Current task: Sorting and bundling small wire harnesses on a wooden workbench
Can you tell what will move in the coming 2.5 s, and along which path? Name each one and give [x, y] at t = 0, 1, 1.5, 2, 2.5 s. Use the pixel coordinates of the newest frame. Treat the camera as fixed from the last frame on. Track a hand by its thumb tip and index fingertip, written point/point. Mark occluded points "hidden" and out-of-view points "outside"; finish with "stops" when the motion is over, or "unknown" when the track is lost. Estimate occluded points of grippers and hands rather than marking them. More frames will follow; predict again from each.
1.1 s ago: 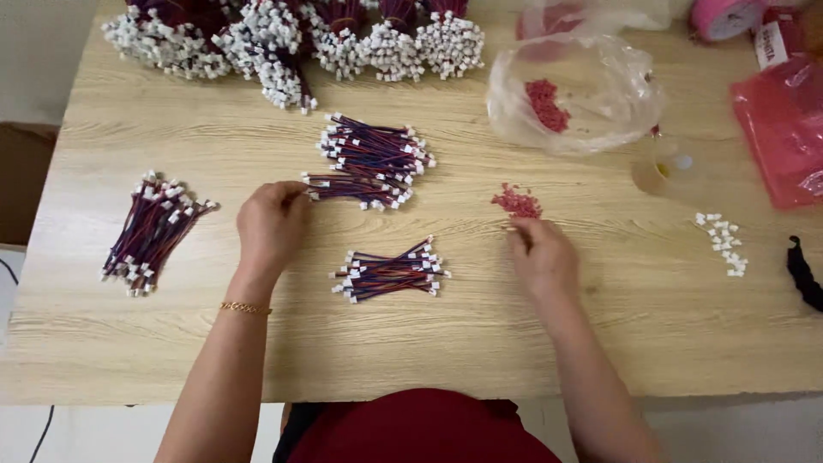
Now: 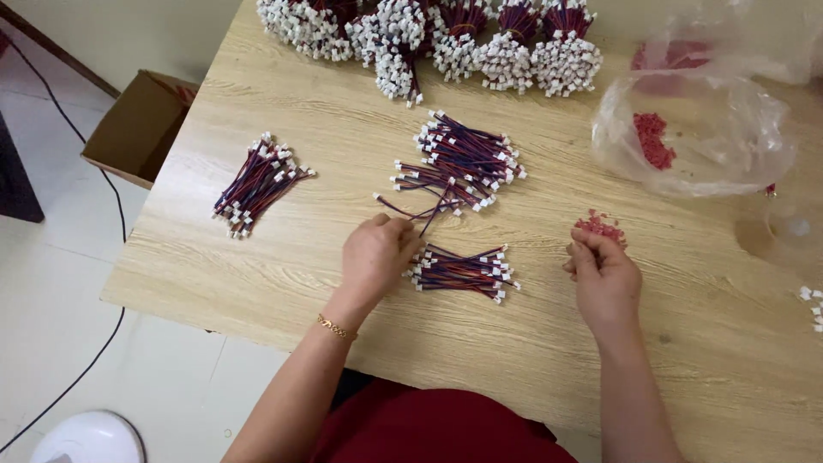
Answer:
purple and red wire harness with white connectors: [433, 213] [426, 213] [443, 246] [450, 253] [451, 255]
tiny red plastic clip: [574, 234] [494, 242] [450, 240] [455, 247] [455, 247]
left hand: [420, 246]/[411, 232] [396, 225]/[400, 215] [438, 241]/[435, 221] [447, 246]/[445, 227] [447, 251]/[443, 230]
right hand: [580, 247]/[577, 237] [497, 248]/[501, 232] [451, 245]/[450, 236] [450, 257]/[451, 243] [458, 259]/[454, 242]

